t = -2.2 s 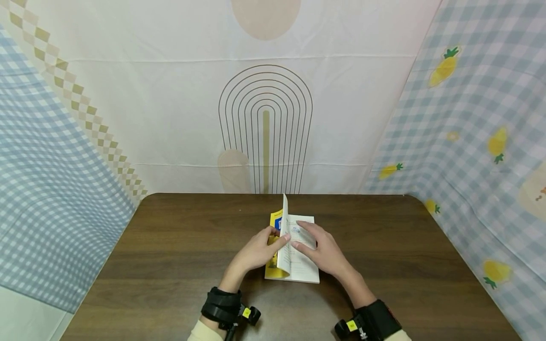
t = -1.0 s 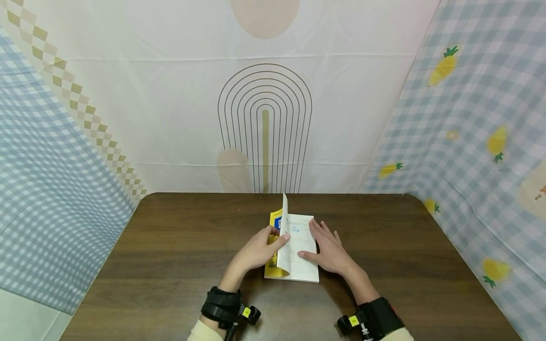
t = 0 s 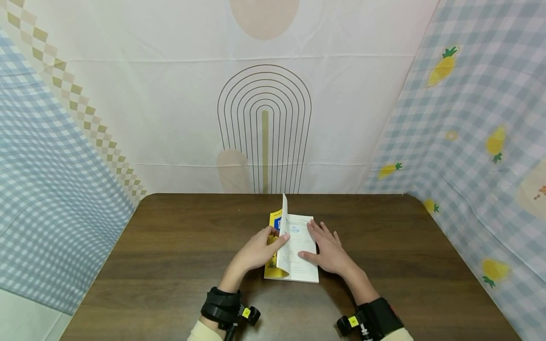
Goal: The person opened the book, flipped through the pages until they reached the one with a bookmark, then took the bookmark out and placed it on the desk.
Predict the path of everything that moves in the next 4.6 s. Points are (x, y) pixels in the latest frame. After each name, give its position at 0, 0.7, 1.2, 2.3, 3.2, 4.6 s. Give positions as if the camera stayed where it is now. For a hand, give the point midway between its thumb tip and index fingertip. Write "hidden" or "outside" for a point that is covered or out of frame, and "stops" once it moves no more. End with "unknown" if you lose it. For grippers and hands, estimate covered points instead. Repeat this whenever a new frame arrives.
left hand: (285, 235) (282, 230) stops

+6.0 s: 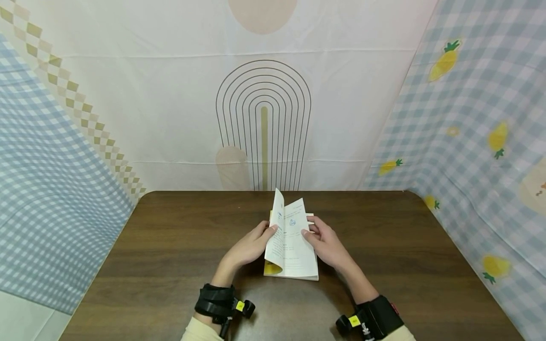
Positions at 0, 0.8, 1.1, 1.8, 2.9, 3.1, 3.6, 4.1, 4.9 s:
right hand: (303, 225) (300, 225) (300, 226) (298, 226) (297, 226) (296, 226) (294, 226) (292, 226) (290, 227)

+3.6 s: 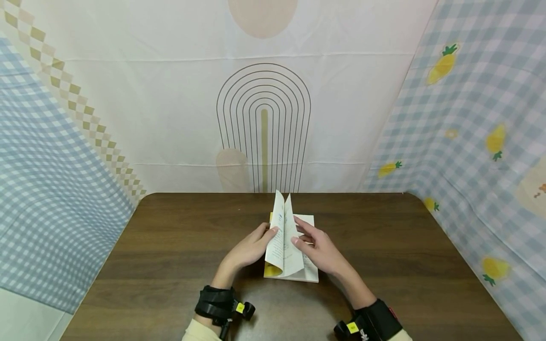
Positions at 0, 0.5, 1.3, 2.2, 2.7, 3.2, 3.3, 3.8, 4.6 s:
right hand: (294, 227) (292, 228) (290, 229) (289, 230) (289, 231) (288, 232) (287, 232) (287, 233) (284, 237)

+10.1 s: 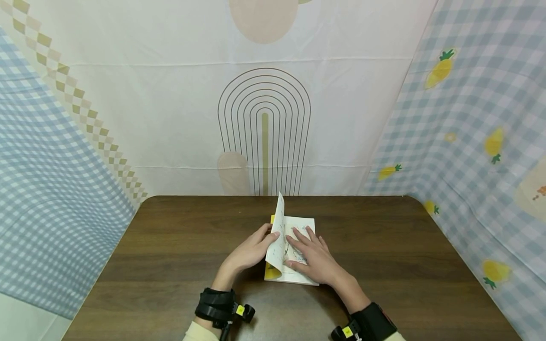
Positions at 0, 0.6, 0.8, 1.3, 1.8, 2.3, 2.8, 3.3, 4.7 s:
cream paper bookmark: hidden (291, 250) (292, 249) (295, 248) (299, 247) (302, 247) (304, 246) (306, 246) (316, 244)

